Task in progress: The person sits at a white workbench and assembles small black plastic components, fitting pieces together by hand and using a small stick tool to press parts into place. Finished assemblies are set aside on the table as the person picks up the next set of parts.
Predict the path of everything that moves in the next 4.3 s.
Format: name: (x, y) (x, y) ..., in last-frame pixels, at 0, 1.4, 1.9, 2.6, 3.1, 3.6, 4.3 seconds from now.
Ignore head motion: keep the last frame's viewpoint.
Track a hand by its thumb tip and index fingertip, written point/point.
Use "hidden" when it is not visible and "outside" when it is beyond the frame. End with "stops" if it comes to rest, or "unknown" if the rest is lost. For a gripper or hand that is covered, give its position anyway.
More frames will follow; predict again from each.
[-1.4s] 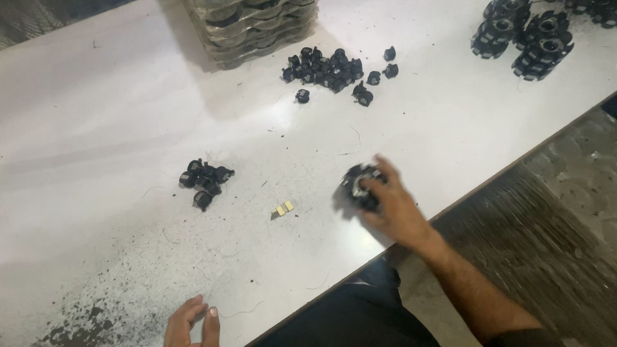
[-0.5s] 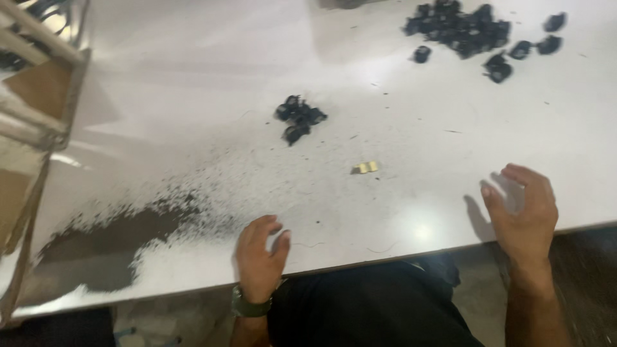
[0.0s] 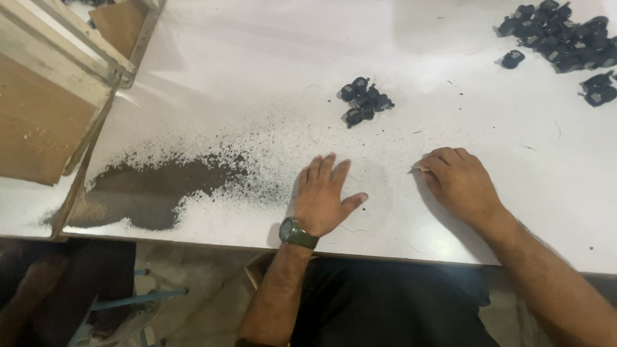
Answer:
small blade tool with yellow tape: (420, 169) (430, 222) (431, 218) (413, 222) (415, 224) (397, 240) (410, 222)
small black coil bobbin: (353, 117) hidden (351, 200) (371, 234) (376, 234) (379, 232) (380, 227)
small black coil bobbin: (366, 112) hidden (370, 194) stops
left hand: (364, 197)/(345, 161) (377, 118)/(368, 98) (359, 215)/(353, 176) (385, 248)/(366, 230) (366, 247)/(376, 215) (362, 239)/(381, 216) (369, 238)/(375, 224)
right hand: (425, 176)/(422, 165) (429, 230)/(436, 221) (431, 229)/(436, 219) (419, 234)/(419, 224) (417, 236)/(423, 221) (409, 247)/(423, 224) (411, 243)/(406, 228)

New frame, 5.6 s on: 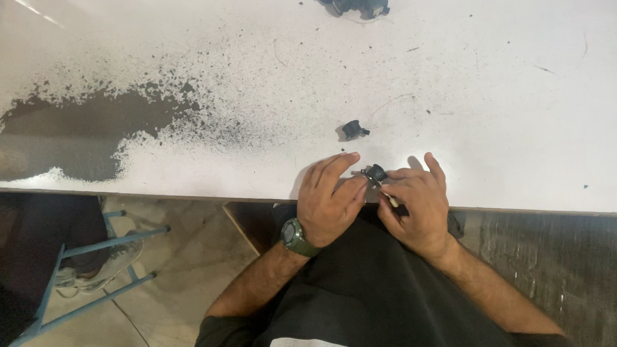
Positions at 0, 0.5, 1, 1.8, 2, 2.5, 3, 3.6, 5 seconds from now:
small blade tool with yellow tape: (387, 196) (386, 198) (384, 202) (388, 196) (388, 196) (414, 156) (391, 157) (391, 158) (383, 163)
left hand: (363, 187)/(361, 177) (367, 187)/(369, 181) (363, 184)/(362, 178) (365, 185)/(365, 177) (364, 185)/(365, 177) (355, 180)/(348, 156) (358, 178)/(357, 172) (362, 178)/(361, 166) (357, 187)/(357, 183)
right hand: (382, 196)/(386, 188) (380, 197)/(384, 187) (377, 202)/(382, 199) (383, 192)/(388, 193) (384, 191)/(385, 191) (404, 177)/(404, 166) (375, 186)/(384, 166) (373, 188)/(385, 169) (371, 196)/(377, 176)

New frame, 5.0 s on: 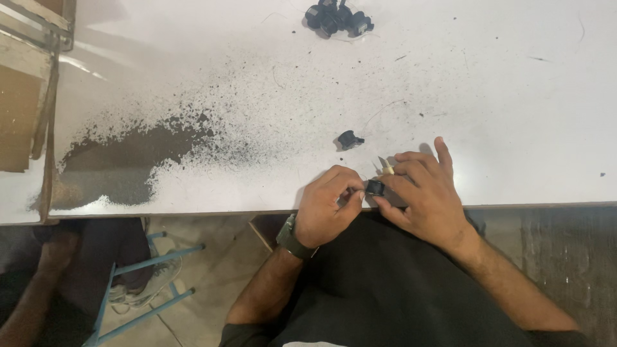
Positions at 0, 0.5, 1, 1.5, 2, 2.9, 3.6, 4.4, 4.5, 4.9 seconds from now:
small blade tool with yellow tape: (387, 168) (392, 165) (394, 196) (394, 202) (397, 200) (398, 198) (379, 183) (514, 115) (514, 115) (504, 121)
small black coil bobbin: (375, 187) (378, 184) (381, 183) (382, 183) (385, 179) (387, 178) (378, 206) outside stops
small black coil bobbin: (348, 140) (348, 140) (348, 140) (348, 140) (348, 140) (348, 140) (348, 140) (348, 140) (349, 139) (367, 165)
left hand: (361, 193)/(360, 189) (362, 193)/(358, 188) (367, 190)/(366, 183) (367, 187)/(365, 183) (373, 189)/(368, 185) (372, 190)/(369, 185) (342, 183)/(341, 182) (347, 157)/(333, 120) (354, 153)/(348, 121) (365, 176)/(362, 156)
right hand: (378, 201)/(381, 181) (383, 197)/(388, 177) (391, 202)/(395, 190) (388, 201)/(390, 191) (391, 197)/(391, 189) (395, 196)/(390, 193) (384, 218)/(376, 196) (485, 143)/(505, 123) (485, 143)/(505, 122) (481, 146)/(496, 127)

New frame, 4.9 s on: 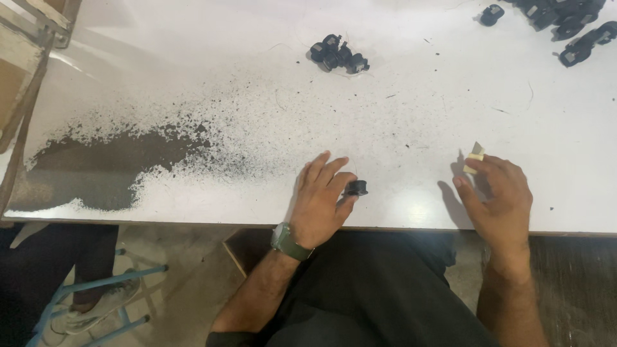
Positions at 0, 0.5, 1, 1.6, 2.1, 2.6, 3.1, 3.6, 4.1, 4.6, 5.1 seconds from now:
small blade tool with yellow tape: (474, 159) (369, 176) (381, 192) (383, 219) (385, 224) (385, 227) (388, 232) (386, 224) (383, 224) (397, 179) (380, 195)
small black coil bobbin: (357, 188) (355, 193) (371, 204) (373, 202) (373, 203) (373, 202) (371, 202) (373, 201) (372, 200) (377, 195) (371, 208)
left hand: (352, 199)/(351, 180) (347, 207)/(337, 170) (359, 211)/(364, 203) (364, 214)/(362, 206) (362, 215)/(363, 210) (364, 214)/(365, 211) (363, 213)/(360, 209) (362, 212)/(362, 206) (360, 212)/(361, 206) (349, 204)/(347, 185) (363, 213)/(361, 205)
right hand: (455, 179)/(468, 163) (361, 213)/(365, 184) (373, 218)/(381, 201) (381, 223)/(385, 213) (378, 223)/(381, 215) (378, 224)/(380, 217) (380, 227)/(384, 223) (381, 219)/(383, 217) (381, 222)/(377, 216) (382, 213)/(392, 188) (373, 223)/(378, 202)

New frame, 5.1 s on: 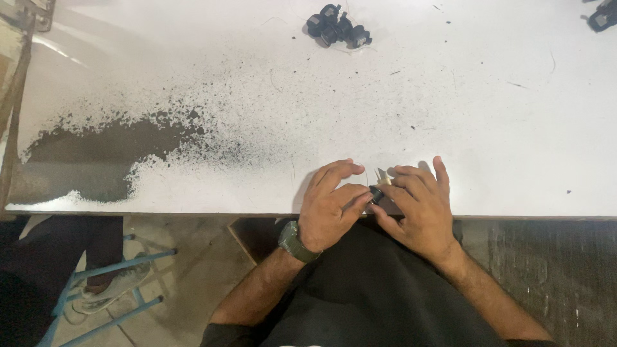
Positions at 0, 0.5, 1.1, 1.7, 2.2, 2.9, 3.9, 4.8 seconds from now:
small blade tool with yellow tape: (384, 179) (384, 179) (383, 184) (386, 177) (396, 213) (397, 215) (396, 167) (496, 131)
left hand: (366, 198)/(363, 191) (362, 205)/(363, 198) (352, 203)/(350, 197) (357, 200)/(351, 196) (369, 203)/(363, 199) (371, 206)/(365, 206) (368, 207)/(363, 204) (365, 197)/(360, 197)
right hand: (376, 208)/(381, 187) (374, 207)/(381, 189) (373, 214)/(379, 196) (378, 209)/(382, 188) (388, 211)/(395, 204) (391, 212)/(395, 207) (391, 205)/(391, 180) (465, 155)/(489, 134)

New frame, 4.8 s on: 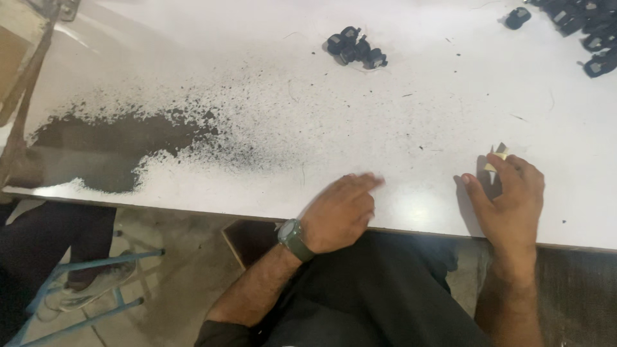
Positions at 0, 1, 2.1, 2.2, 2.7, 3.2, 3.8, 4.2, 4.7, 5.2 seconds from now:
small blade tool with yellow tape: (496, 159) (489, 162) (418, 198) (407, 204) (403, 227) (402, 225) (405, 226) (402, 224) stops
black ring-shaped stator assembly: hidden (222, 114) (380, 205) (382, 208) (381, 212) (380, 209) (382, 207) (383, 207) (380, 212) (380, 215)
left hand: (368, 211)/(363, 210) (226, 101)/(198, 81) (383, 223)/(384, 202) (380, 220)/(378, 201) (378, 216)/(375, 208) (377, 217)/(377, 210) (380, 210)/(379, 203) (378, 210)/(378, 203) (374, 202)/(376, 192) (375, 205)/(377, 195)
right hand: (466, 179)/(490, 161) (470, 185)/(488, 170) (411, 214)/(417, 208) (403, 219)/(411, 210) (396, 225)/(402, 215) (396, 220)/(400, 211) (398, 223)/(403, 214) (396, 220)/(399, 212) (397, 212)/(404, 204) (396, 218)/(403, 211)

